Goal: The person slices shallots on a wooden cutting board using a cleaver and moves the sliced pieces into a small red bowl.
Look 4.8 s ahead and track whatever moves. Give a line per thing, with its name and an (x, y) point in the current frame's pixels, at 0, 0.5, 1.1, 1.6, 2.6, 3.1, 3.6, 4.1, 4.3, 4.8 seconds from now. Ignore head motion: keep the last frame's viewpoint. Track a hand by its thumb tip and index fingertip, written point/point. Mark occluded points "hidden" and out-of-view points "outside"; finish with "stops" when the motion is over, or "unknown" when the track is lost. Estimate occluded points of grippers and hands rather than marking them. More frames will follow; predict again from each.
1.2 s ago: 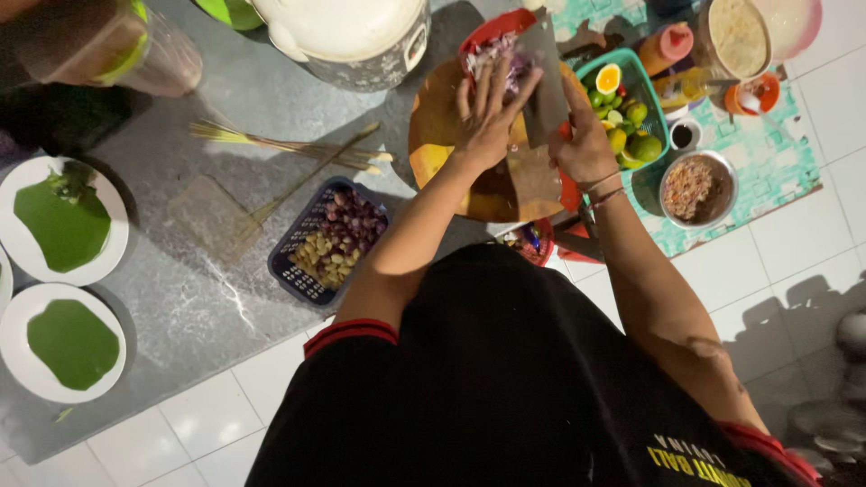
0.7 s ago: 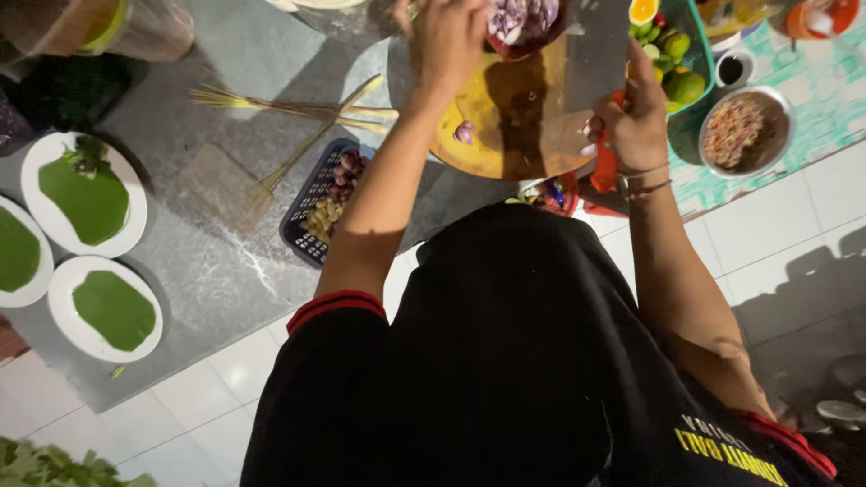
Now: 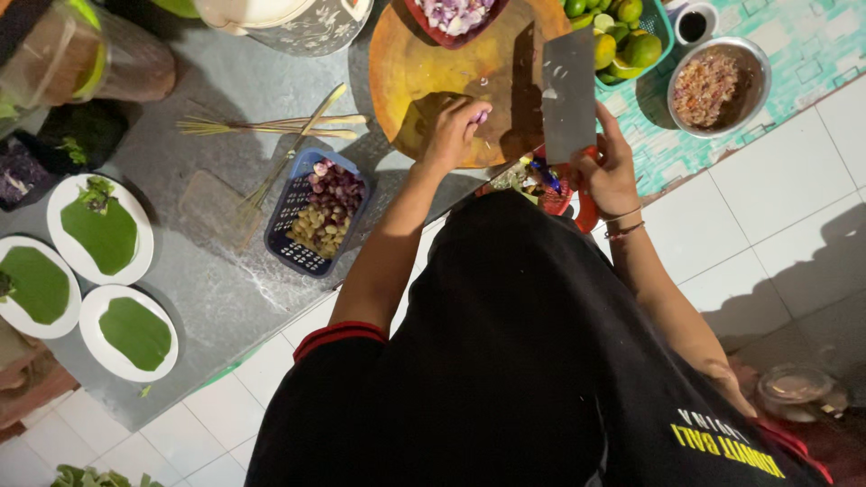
cleaver with orange handle: (568, 100) (513, 120) (495, 126) (488, 123) (484, 124) (482, 122) (481, 123) (481, 121) (478, 116) (492, 106)
left hand: (479, 127)/(483, 106) (487, 129)/(487, 117) (478, 131)/(482, 129) (476, 130)/(486, 121) (472, 135)/(481, 129) (471, 134)/(479, 129) (470, 134)/(477, 132) (471, 130)/(477, 129) (470, 131)/(479, 126) (474, 133)/(476, 121)
right hand: (579, 160)/(591, 101) (539, 168)/(534, 135) (527, 173)/(521, 138) (521, 169)/(516, 137) (515, 174)/(508, 134) (514, 174)/(508, 137) (510, 173)/(507, 135) (512, 171)/(507, 135) (512, 171)/(506, 131) (515, 155)/(511, 124)

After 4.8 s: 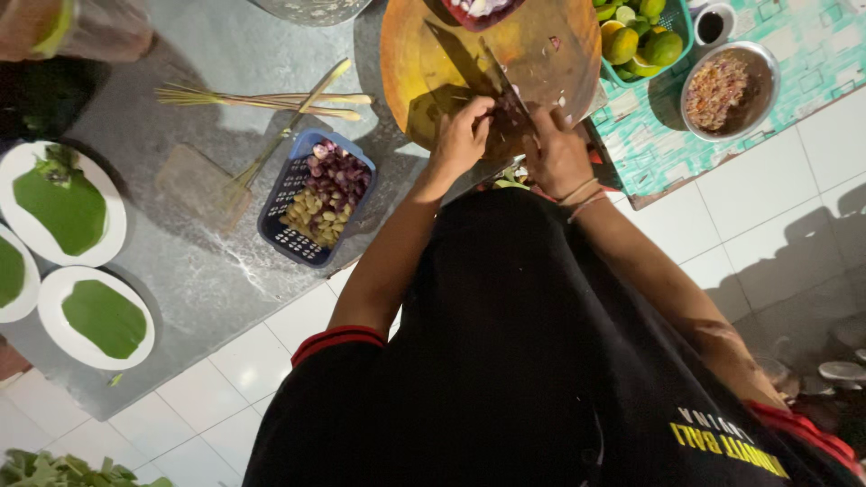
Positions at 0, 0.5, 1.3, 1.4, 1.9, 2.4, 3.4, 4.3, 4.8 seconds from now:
cleaver with orange handle: (509, 89) (525, 160) (585, 122) (575, 122) (565, 120) (577, 45) (591, 36) (545, 97) (562, 11)
peeled purple shallot: (502, 104) (521, 92) (521, 92) (522, 88) (551, 100) hidden hidden (533, 79) hidden
left hand: (486, 116)/(489, 104) (525, 148)/(525, 97) (490, 86)/(481, 49) (506, 90)/(497, 51) (531, 97)/(528, 60) (576, 52)/(575, 11) (506, 12)/outside (516, 90)/(524, 66) (491, 28)/outside
right hand: (528, 142)/(527, 109) (548, 179)/(536, 156) (599, 176)/(597, 160) (582, 175)/(583, 167) (583, 167)/(588, 139) (561, 113)/(573, 75) (614, 85)/(624, 38) (578, 136)/(577, 103) (588, 49)/(590, 3)

